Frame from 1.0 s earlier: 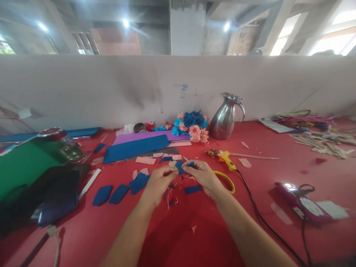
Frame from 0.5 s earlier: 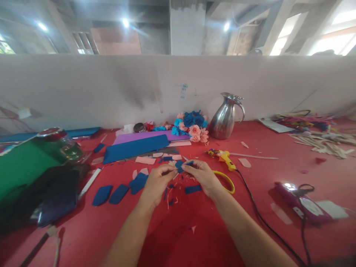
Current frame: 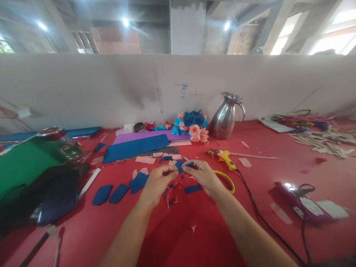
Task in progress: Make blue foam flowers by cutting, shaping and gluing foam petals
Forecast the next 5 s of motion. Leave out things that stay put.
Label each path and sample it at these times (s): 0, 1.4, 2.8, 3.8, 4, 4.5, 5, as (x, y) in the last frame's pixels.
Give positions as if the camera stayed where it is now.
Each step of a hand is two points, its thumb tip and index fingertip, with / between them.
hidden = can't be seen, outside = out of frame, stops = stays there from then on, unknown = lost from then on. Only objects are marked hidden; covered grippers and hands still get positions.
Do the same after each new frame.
small blue foam petal: (181, 166) (181, 166) (183, 163) (177, 163) (175, 164) (174, 166) (174, 169)
left hand: (180, 171)/(181, 172) (178, 171)/(179, 171) (183, 170)/(180, 168) (179, 167)/(177, 166) (177, 167)/(174, 168) (177, 168)/(176, 168) (178, 169)/(171, 172)
right hand: (181, 168)/(182, 169) (181, 168)/(182, 167) (180, 168)/(177, 168) (173, 172)/(174, 176) (173, 174)/(173, 175) (174, 174)/(174, 175) (172, 176)/(171, 177)

